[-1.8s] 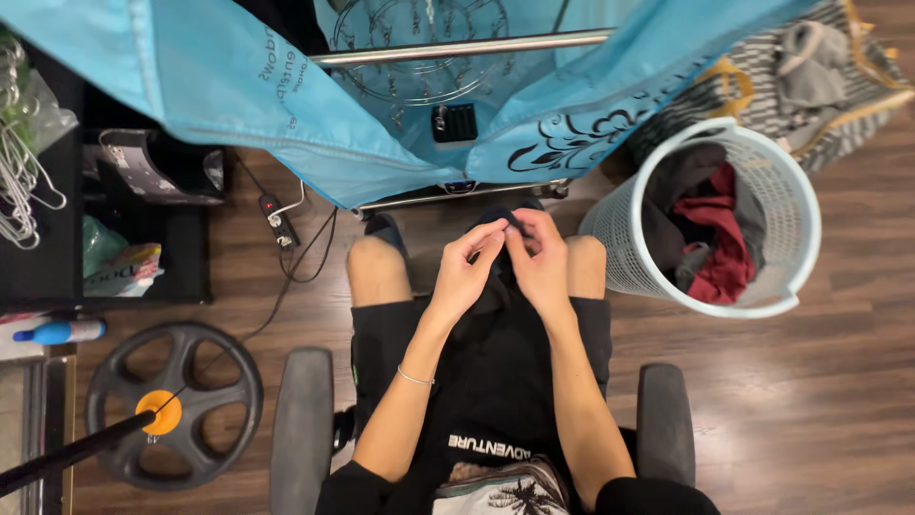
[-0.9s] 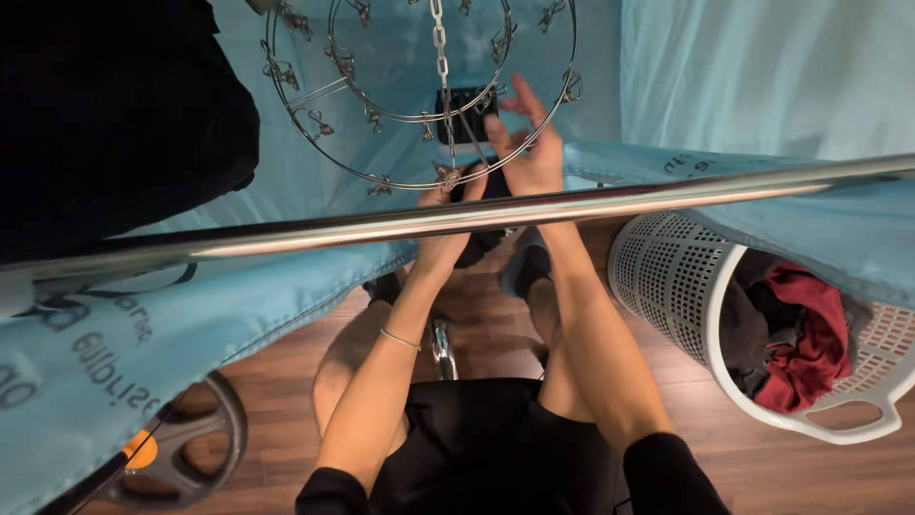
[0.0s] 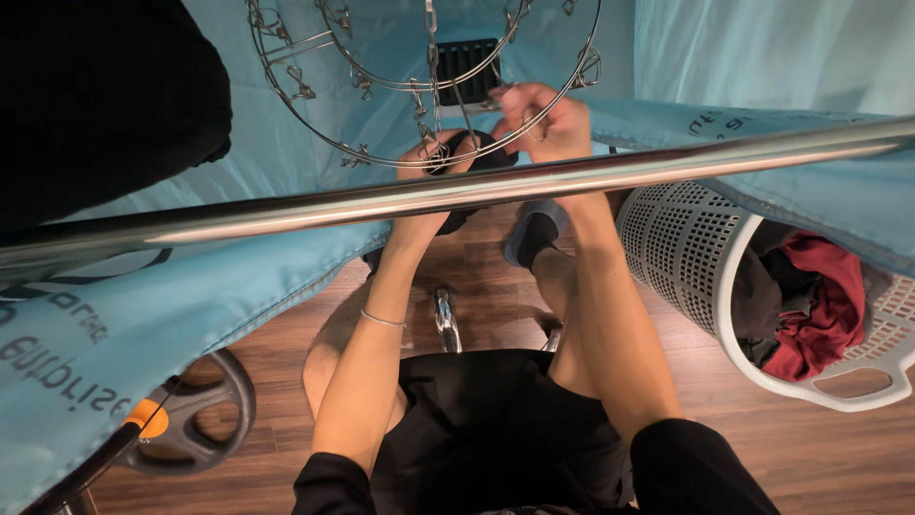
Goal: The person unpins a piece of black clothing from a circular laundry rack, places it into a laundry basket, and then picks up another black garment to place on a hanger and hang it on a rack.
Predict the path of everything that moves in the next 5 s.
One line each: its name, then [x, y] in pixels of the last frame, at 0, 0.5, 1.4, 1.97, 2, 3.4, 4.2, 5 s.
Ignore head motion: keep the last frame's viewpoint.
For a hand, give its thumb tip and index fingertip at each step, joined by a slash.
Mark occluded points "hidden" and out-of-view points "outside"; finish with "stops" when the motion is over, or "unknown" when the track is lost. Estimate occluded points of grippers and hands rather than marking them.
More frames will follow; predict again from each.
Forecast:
dark navy sock: [472, 149] [478, 163] [476, 140] [435, 128] stops
black sock: [457, 215] [454, 214] [448, 214] [465, 180] [465, 180] [460, 178] [441, 192] [430, 213]
round metal clip hanger: [425, 34] [449, 49] [393, 36] [366, 27] [366, 27] [356, 26] [357, 19] [400, 27]
left hand: [475, 143]/[475, 139] [477, 148]/[477, 144] [465, 150]/[437, 116] [434, 163]/[436, 140] [434, 163]/[436, 140] [440, 180]/[422, 150] [460, 199]/[448, 172] [441, 166]/[440, 148]
right hand: [504, 102]/[500, 97] [524, 83]/[532, 111] [477, 104]/[484, 81] [508, 90]/[550, 55] [510, 91]/[559, 49] [477, 128]/[474, 135] [449, 157]/[444, 135] [467, 85]/[471, 40]

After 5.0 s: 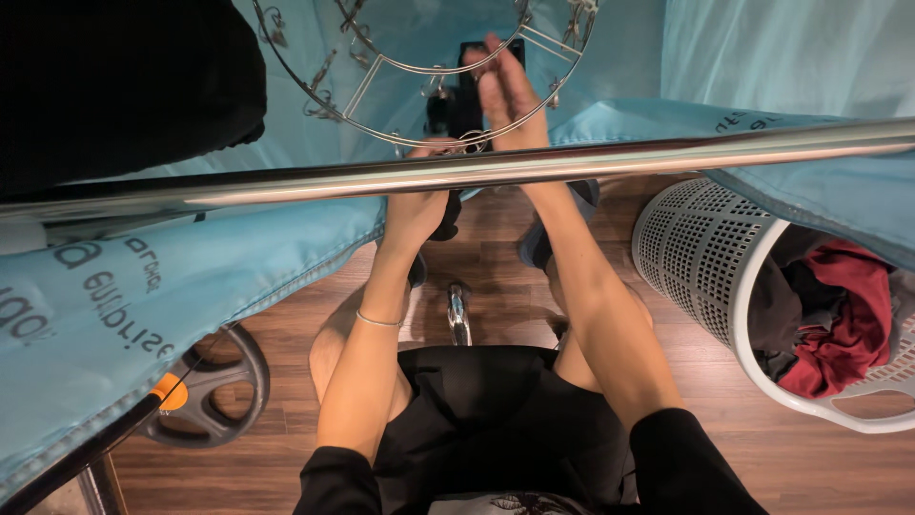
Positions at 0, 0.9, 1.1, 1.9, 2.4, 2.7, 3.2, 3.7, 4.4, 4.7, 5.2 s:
black sock: [448, 212] [437, 145] [435, 142] [454, 131] [455, 114] [504, 36] stops
round metal clip hanger: [426, 26] [418, 28] [415, 29] [437, 18] [424, 13] outside stops
black zippered jacket: [776, 308] [776, 308] [776, 308] [776, 308] [776, 308] [776, 308] [776, 308] [776, 308] [776, 308] outside outside
left hand: [455, 159]/[455, 142] [449, 140]/[448, 125] [447, 132]/[445, 117] [455, 121]/[450, 110] [456, 121]/[452, 100] [460, 142]/[454, 104] [518, 194]/[509, 150] [695, 250]/[714, 212] [717, 210]/[718, 202] [714, 199]/[717, 194] [768, 188]/[772, 166]
right hand: [485, 80]/[491, 36] [469, 99]/[473, 91] [473, 98]/[476, 92] [494, 82]/[497, 84] [490, 85]/[488, 70] [530, 78]/[546, 43] [520, 186]/[507, 154] [703, 249]/[698, 209] [687, 211]/[727, 203] [771, 210]/[772, 215] outside

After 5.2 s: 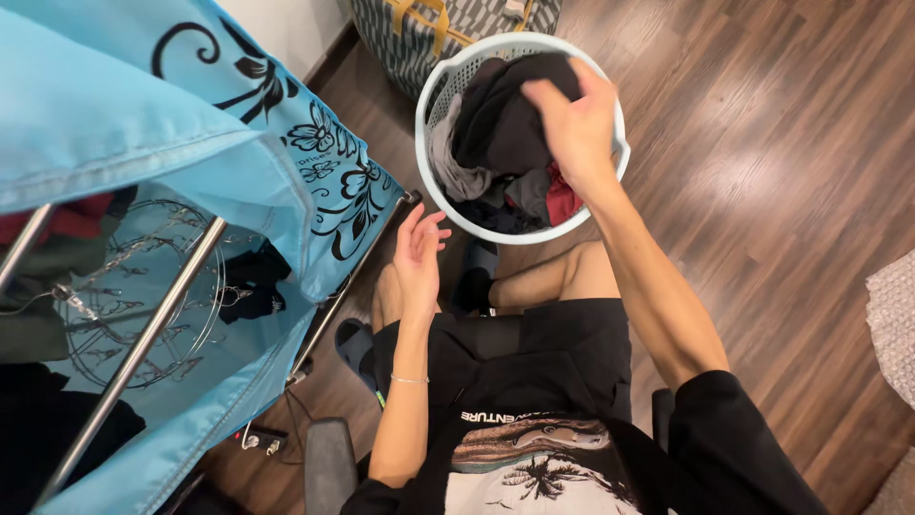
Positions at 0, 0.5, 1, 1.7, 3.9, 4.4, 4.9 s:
black zippered jacket: [512, 117] [585, 154] [573, 205] [522, 349] [549, 268] outside [534, 359]
left hand: [432, 229]/[424, 206] [452, 154]/[431, 143] outside outside [351, 174]/[351, 181] [404, 163]/[408, 131] [429, 176]/[436, 150]
right hand: [530, 86]/[531, 76] [652, 28]/[670, 16] outside [510, 179]/[581, 56] unknown

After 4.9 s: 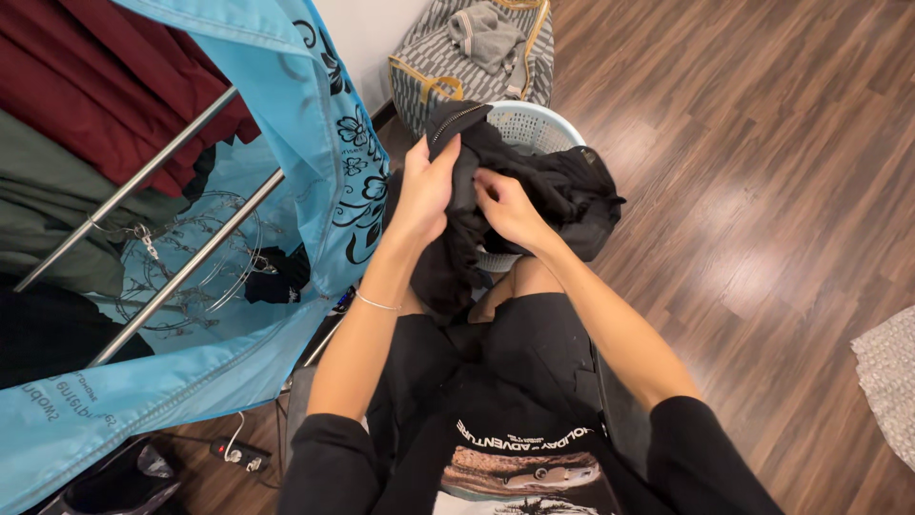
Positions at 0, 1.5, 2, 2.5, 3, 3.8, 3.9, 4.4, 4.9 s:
black zippered jacket: [508, 193] [505, 202] [503, 200] [500, 203] [504, 198] [502, 199] [503, 198] [503, 199] [490, 208]
left hand: [459, 132]/[467, 118] [438, 221]/[425, 195] [461, 232]/[437, 204] [441, 220]/[430, 199] [479, 236]/[446, 213] [483, 250]/[462, 217] [468, 243]/[439, 211] [451, 246]/[430, 214] [484, 236]/[455, 198]
right hand: [471, 189]/[464, 177] [469, 252]/[470, 245] [476, 234]/[473, 214] [483, 225]/[480, 239] [485, 231]/[484, 219] [484, 238]/[493, 225] [483, 234]/[494, 222] [481, 246]/[481, 229] [491, 209]/[488, 183]

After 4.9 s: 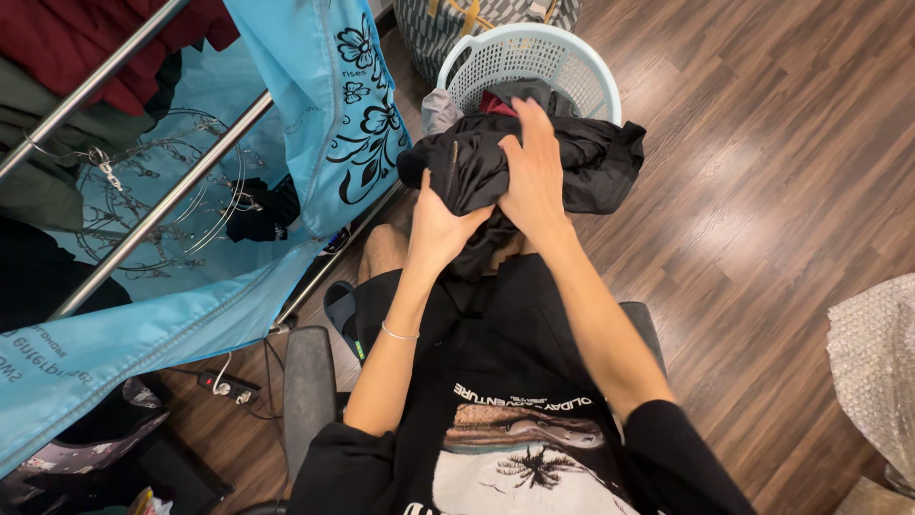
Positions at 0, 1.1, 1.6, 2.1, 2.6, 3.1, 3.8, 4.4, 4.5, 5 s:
black zippered jacket: [503, 169] [496, 189] [483, 198] [491, 199] [491, 199] [517, 208] [516, 197] [519, 200] [521, 202] [514, 198]
left hand: [492, 200]/[464, 153] [468, 230]/[438, 210] [499, 279]/[506, 262] [473, 265]/[452, 238] [480, 283]/[472, 261] [482, 247]/[486, 222] [462, 241]/[465, 226] [499, 254]/[483, 222] [489, 261]/[485, 241] [449, 235]/[463, 218]
right hand: [502, 169]/[505, 140] [503, 237]/[517, 215] [503, 281]/[500, 221] [495, 281]/[496, 263] [499, 269]/[499, 247] [521, 268]/[514, 223] [518, 254]/[520, 176] [530, 218]/[518, 192] [525, 226]/[515, 200] [519, 248]/[514, 184]

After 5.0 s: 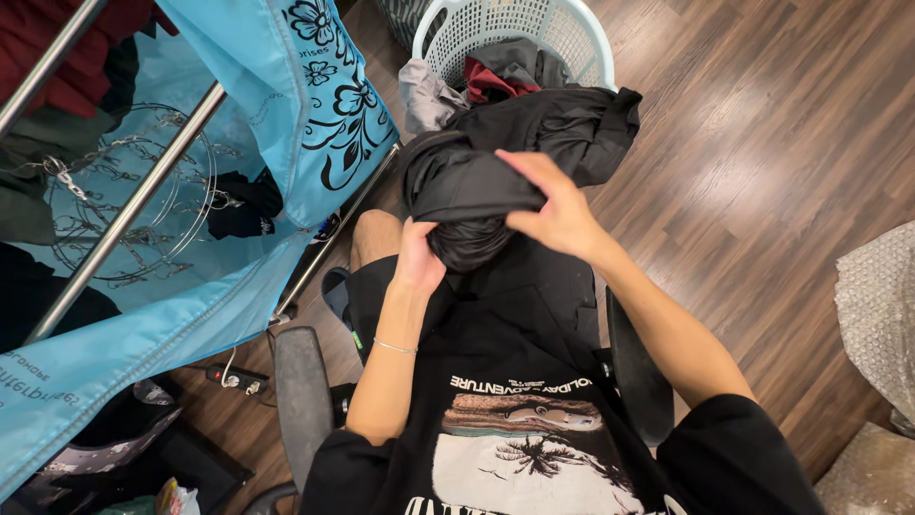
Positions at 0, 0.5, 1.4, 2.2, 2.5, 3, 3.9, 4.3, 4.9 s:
left hand: [438, 214]/[451, 195] [460, 210]/[459, 189] [483, 237]/[475, 207] [478, 217]/[472, 199] [466, 229]/[459, 203] [466, 226]/[453, 198] [491, 216]/[484, 214] [496, 224]/[491, 203] [469, 209]/[479, 202]
right hand: [510, 221]/[498, 154] [506, 227]/[512, 194] [510, 226]/[518, 221] [513, 228]/[521, 200] [521, 220]/[525, 196] [559, 201]/[535, 186] [528, 230]/[537, 209] [527, 221]/[535, 183] [549, 205]/[531, 183]

